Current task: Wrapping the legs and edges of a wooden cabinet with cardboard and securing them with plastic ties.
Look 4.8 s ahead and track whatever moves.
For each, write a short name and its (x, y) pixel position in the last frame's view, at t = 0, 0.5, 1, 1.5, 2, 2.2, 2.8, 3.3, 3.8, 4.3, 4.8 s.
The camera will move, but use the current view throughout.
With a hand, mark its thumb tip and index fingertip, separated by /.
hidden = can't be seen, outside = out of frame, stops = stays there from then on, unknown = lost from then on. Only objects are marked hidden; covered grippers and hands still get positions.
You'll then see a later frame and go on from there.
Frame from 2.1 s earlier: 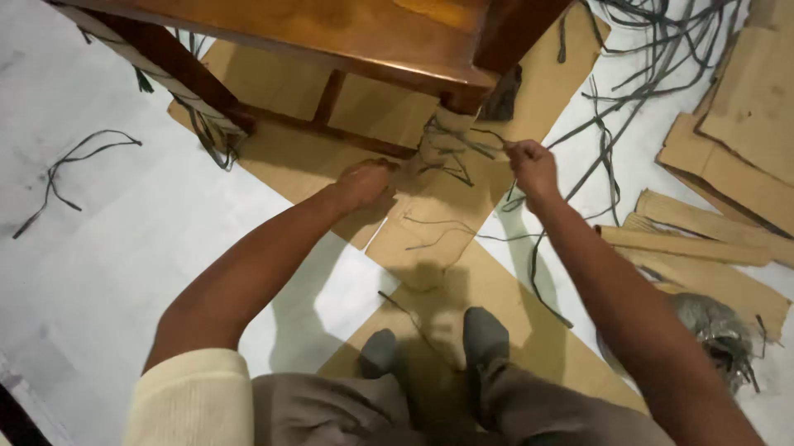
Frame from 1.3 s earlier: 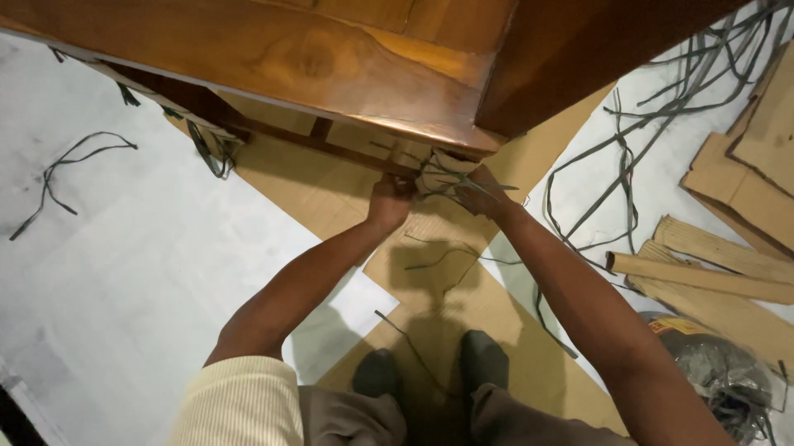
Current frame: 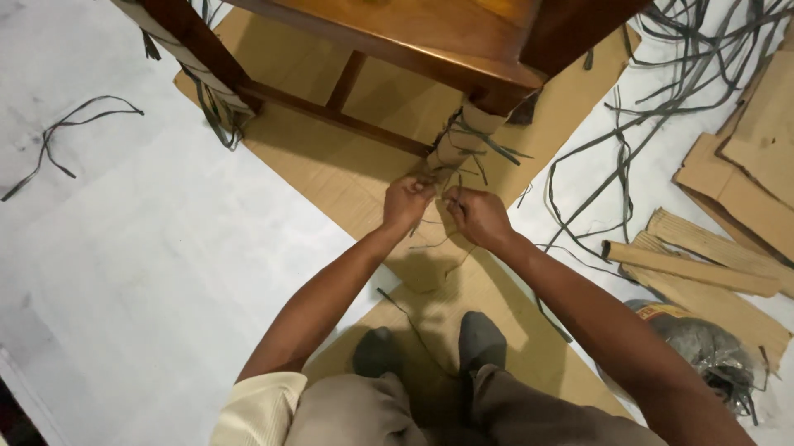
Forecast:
dark plastic tie: (440, 188) (444, 182) (442, 196) (439, 205) (439, 197) (441, 190) (444, 186) (439, 183) (439, 182) (439, 182) (440, 188)
left hand: (434, 189)/(433, 189) (422, 195)/(424, 191) (440, 199)/(437, 198) (440, 200)/(439, 198) (441, 206)/(443, 201) (440, 206)/(443, 202) (436, 192)/(439, 190) (431, 192)/(436, 187) (432, 190)/(435, 185) (430, 191)/(435, 179) (433, 198)/(431, 191)
right hand: (451, 204)/(447, 197) (457, 194)/(456, 185) (448, 214)/(451, 211) (454, 210)/(452, 210) (441, 186)/(439, 179) (446, 190)/(443, 182) (447, 192)/(449, 184) (448, 192)/(446, 184) (450, 190)/(447, 182) (452, 195)/(446, 186) (454, 199)/(453, 189)

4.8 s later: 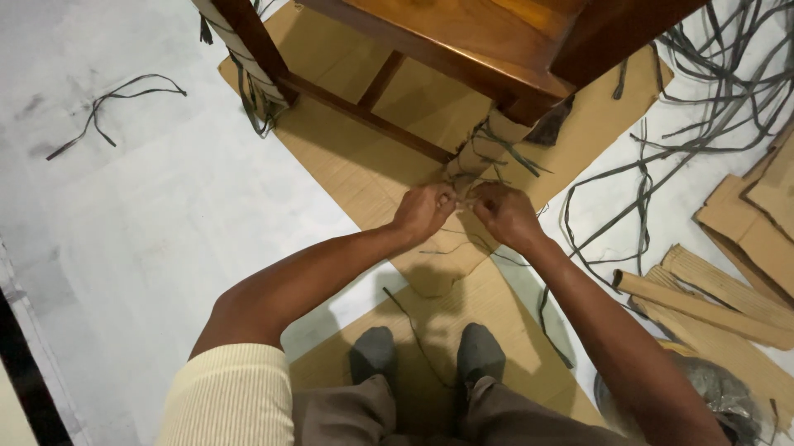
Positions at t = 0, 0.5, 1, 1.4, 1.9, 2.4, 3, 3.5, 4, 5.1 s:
dark plastic tie: (462, 195) (467, 181) (468, 178) (469, 178) (466, 180) (466, 181) (461, 190) stops
left hand: (453, 203)/(451, 197) (440, 190)/(436, 197) (438, 193)/(437, 183) (440, 190)/(432, 198) (442, 191)/(450, 185) (443, 193)/(453, 188) (449, 197)/(450, 194) (449, 199)/(463, 190) (452, 198)/(459, 191) (455, 195)/(451, 192)
right hand: (474, 206)/(474, 196) (487, 184)/(494, 180) (494, 178)/(500, 167) (495, 194)/(490, 185) (475, 195)/(481, 182) (478, 190)/(477, 188) (467, 199)/(466, 192) stops

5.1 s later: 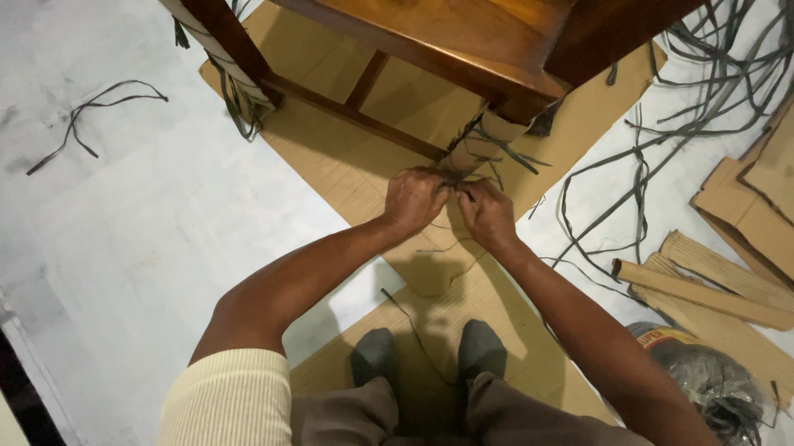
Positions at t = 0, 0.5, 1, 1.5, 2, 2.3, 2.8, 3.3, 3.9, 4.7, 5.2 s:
dark plastic tie: (453, 182) (451, 185) (451, 181) (459, 179) (458, 174) (465, 170) (474, 171) stops
dark plastic tie: (639, 208) (639, 208) (639, 208) (639, 208) (639, 208) (639, 208) (639, 208) (632, 236) (562, 236) (508, 189) (479, 179)
left hand: (447, 189)/(443, 186) (441, 194)/(440, 185) (442, 189)/(442, 182) (441, 187)/(427, 182) (433, 182)/(431, 168) (433, 189)/(421, 191) (468, 216)/(463, 216) (479, 223)/(477, 220) (526, 221)/(523, 225) (422, 167)/(426, 149) (434, 176)/(437, 166)
right hand: (461, 194)/(461, 186) (459, 195)/(459, 187) (461, 195)/(461, 189) (476, 190)/(477, 185) (475, 187)/(476, 178) (479, 192)/(489, 170) (590, 218)/(603, 208) (624, 235)/(627, 226) (550, 245)/(551, 238) (513, 181)/(511, 165) (485, 177)/(484, 172)

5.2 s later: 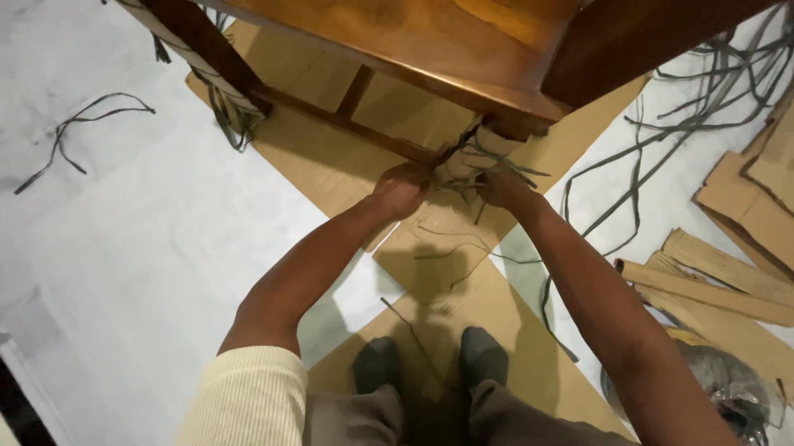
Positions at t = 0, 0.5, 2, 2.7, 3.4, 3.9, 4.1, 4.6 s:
dark plastic tie: (471, 192) (448, 191) (441, 219) (439, 219) (438, 210) stops
left hand: (425, 187)/(429, 176) (410, 190)/(404, 184) (444, 206)/(441, 208) (442, 219)/(440, 219) (438, 206)/(430, 205) (440, 203)/(432, 207) (441, 201)/(440, 207) (437, 207)/(439, 200)
right hand: (479, 184)/(478, 178) (478, 187)/(478, 176) (444, 232)/(442, 227) (443, 205)/(445, 198) (444, 215)/(441, 206) (451, 210)/(450, 204) (454, 206)/(455, 201) (450, 207)/(449, 201)

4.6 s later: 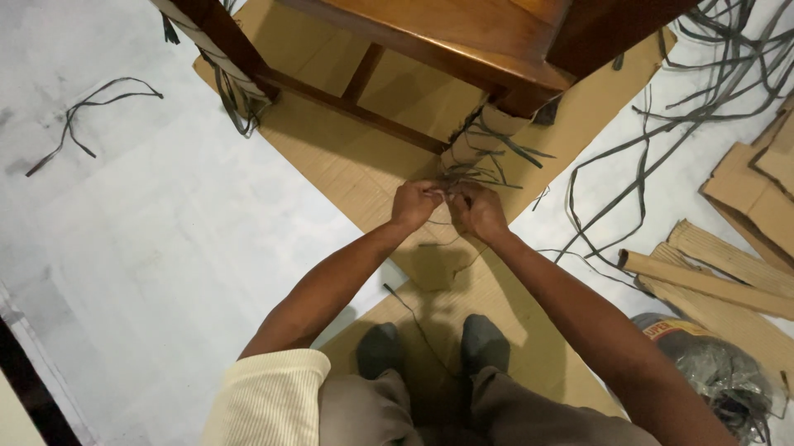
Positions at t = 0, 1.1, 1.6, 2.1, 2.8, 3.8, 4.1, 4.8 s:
dark plastic tie: (447, 190) (451, 175) (448, 173) (449, 183) stops
left hand: (441, 195)/(443, 188) (427, 190)/(429, 190) (418, 189)/(419, 192) (437, 194)/(444, 192) (440, 182)/(441, 189) (447, 188)/(438, 189) (447, 187)/(441, 187) (447, 187)/(445, 192)
right hand: (454, 194)/(452, 188) (472, 168)/(477, 164) (475, 170)/(477, 166) (461, 189)/(455, 184) (456, 190)/(456, 180) (459, 186)/(461, 176) (459, 188)/(461, 181) (454, 190)/(453, 182)

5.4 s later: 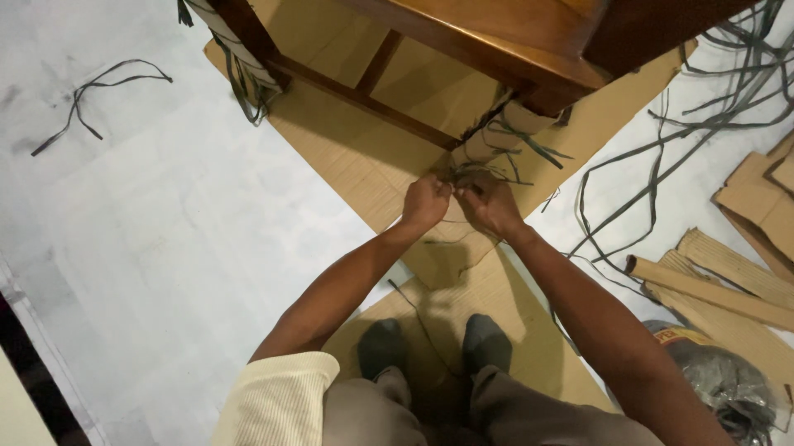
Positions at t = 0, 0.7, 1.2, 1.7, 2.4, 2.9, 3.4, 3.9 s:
dark plastic tie: (486, 171) (486, 171) (486, 171) (486, 171) (486, 171) (486, 171) (486, 171) (485, 142)
dark plastic tie: (453, 181) (454, 181) (459, 180) (458, 182) (465, 182) (463, 180) (463, 180) (466, 155)
wooden cabinet: (437, 35) (437, 35) (437, 35) (437, 35) (437, 35) (437, 35) outside outside
left hand: (448, 185)/(442, 188) (452, 187)/(448, 183) (444, 179)/(448, 175) (441, 178)/(446, 170) (407, 166)/(412, 159) (213, 2)/outside outside outside
right hand: (461, 191)/(460, 184) (463, 188)/(459, 184) (476, 187)/(476, 182) (477, 195)/(481, 190) (479, 208)/(477, 204) (596, 108)/(595, 91) outside outside

